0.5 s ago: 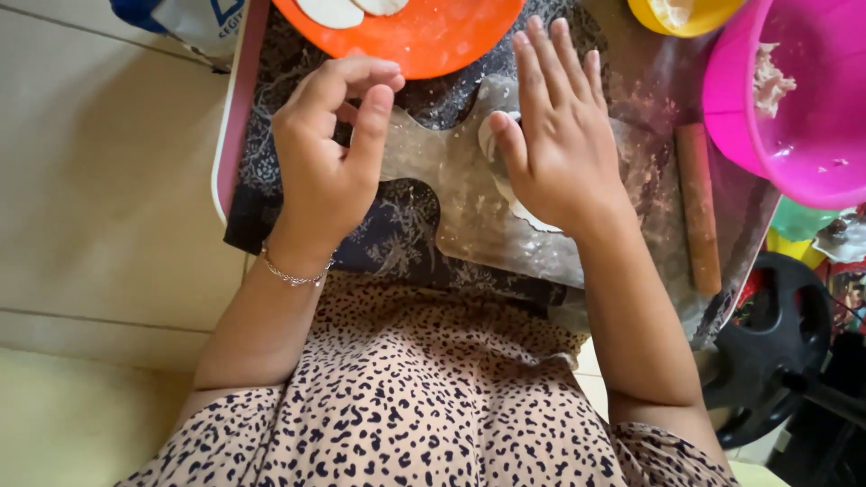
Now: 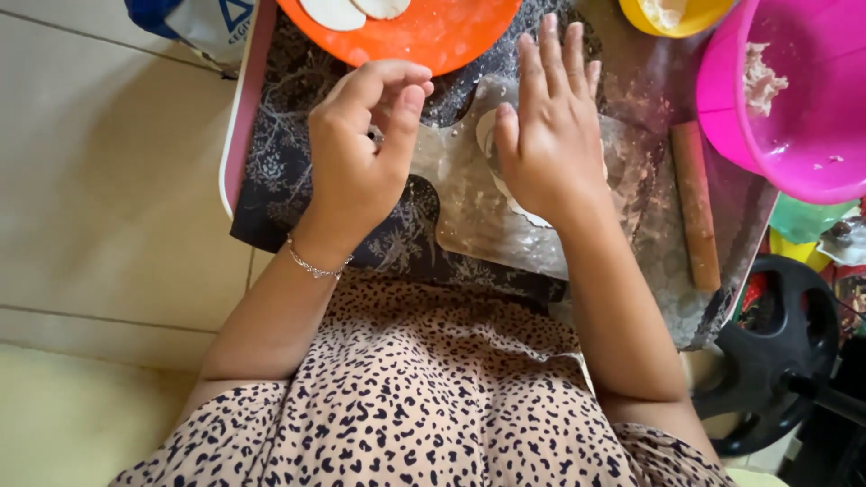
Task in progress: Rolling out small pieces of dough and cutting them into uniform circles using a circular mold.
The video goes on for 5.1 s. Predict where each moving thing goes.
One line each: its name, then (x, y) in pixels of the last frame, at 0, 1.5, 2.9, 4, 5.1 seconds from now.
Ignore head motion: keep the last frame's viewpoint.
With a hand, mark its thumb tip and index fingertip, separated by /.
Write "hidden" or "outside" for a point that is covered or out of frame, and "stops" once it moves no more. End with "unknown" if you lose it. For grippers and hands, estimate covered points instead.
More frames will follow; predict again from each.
round metal dough cutter: (511, 146) (638, 150) (597, 158) (594, 159) (573, 157)
left hand: (423, 93)/(426, 74) (521, 141)/(528, 116) (560, 132)/(575, 113) (543, 139)/(566, 108) (544, 84)/(564, 64)
right hand: (504, 110)/(529, 37) (605, 181)/(662, 88) (575, 198)/(598, 113) (571, 194)/(593, 113) (558, 107)/(567, 46)

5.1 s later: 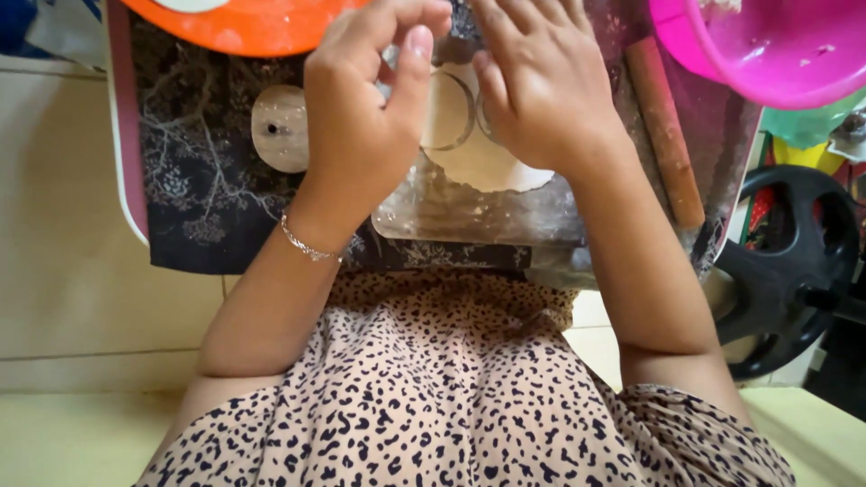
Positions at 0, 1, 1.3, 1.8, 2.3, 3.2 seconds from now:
round metal dough cutter: (503, 115) (505, 116) (531, 108) (642, 120) (635, 81) (630, 79)
rolled white dough sheet: (474, 142) (474, 142) (474, 142) (474, 142) (526, 144) (561, 174)
left hand: (427, 38)/(444, 7) (418, 48)/(440, 21) (386, 50)/(404, 21) (489, 134)/(494, 98) (479, 73)/(479, 79) (489, 162)/(498, 151)
right hand: (476, 58)/outside (488, 45)/(497, 2) (519, 154)/(542, 48) (609, 159)/(678, 72) (596, 126)/(685, 40) (556, 170)/(579, 137)

